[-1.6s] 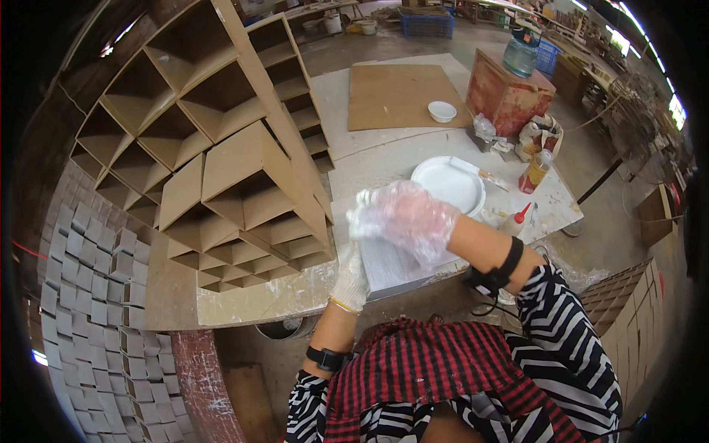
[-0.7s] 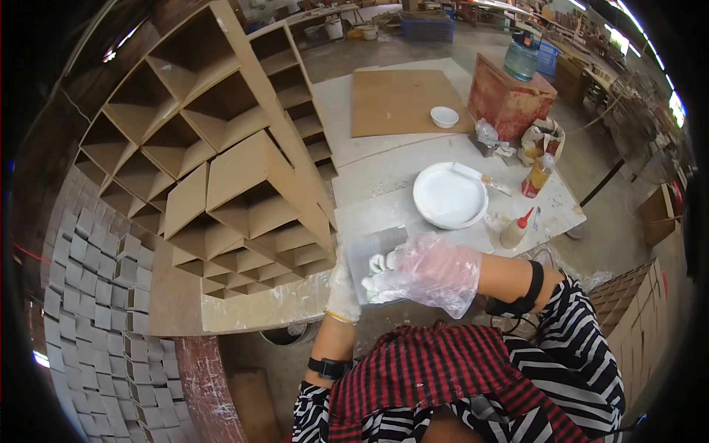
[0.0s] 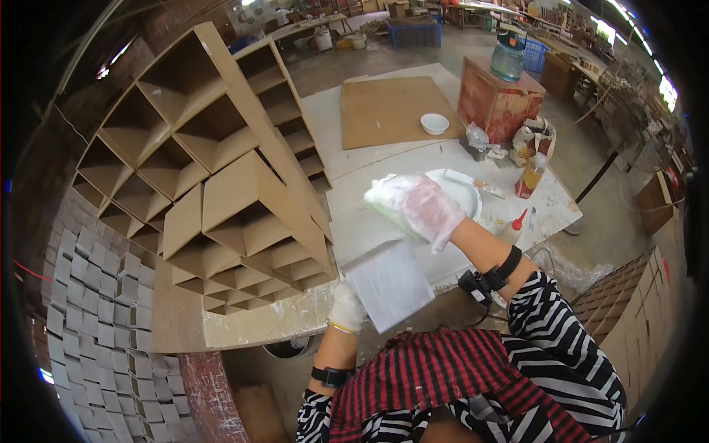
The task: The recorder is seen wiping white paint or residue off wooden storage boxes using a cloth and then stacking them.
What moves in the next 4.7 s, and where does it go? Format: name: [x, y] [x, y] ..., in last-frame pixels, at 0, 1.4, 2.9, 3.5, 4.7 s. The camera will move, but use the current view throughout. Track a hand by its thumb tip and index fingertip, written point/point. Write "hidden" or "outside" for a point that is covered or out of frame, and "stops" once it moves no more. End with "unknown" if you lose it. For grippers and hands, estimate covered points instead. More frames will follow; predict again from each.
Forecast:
white painted wooden box: [388, 286] [389, 290] [373, 264] [378, 275] [343, 345]
paint-stained green cloth: [389, 205] [358, 266] [421, 213] [373, 231] [288, 317]
left hand: [351, 270]/[364, 257] [380, 265]/[377, 250] [368, 274]/[372, 258] [353, 271]/[364, 261] [350, 371]/[351, 341]
right hand: [394, 210]/[372, 195] [384, 277]/[351, 271] [420, 208]/[413, 191] [381, 244]/[361, 239] [315, 338]/[290, 341]

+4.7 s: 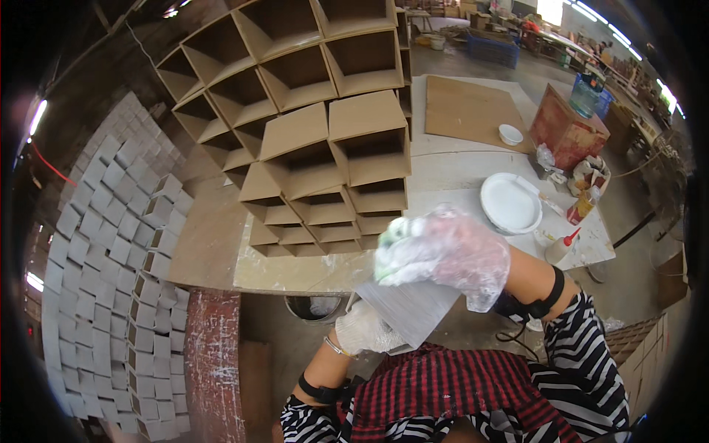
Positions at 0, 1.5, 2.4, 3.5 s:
white painted wooden box: [408, 305] [229, 351] [165, 296] [158, 239]
paint-stained green cloth: [393, 249] [193, 292] [231, 283] [234, 261]
left hand: [409, 332]/[416, 302] [240, 376]/[235, 354] [163, 294]/[156, 283] [150, 222]/[157, 229]
right hand: [414, 277]/[388, 275] [199, 305]/[189, 302] [233, 280]/[227, 280] [233, 262]/[232, 259]

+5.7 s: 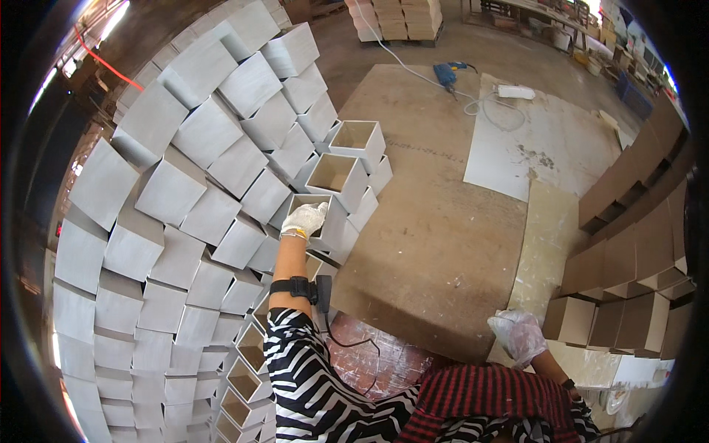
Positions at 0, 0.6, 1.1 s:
left hand: [326, 200]/[311, 209] [331, 204]/[320, 206] [320, 227]/[305, 207]

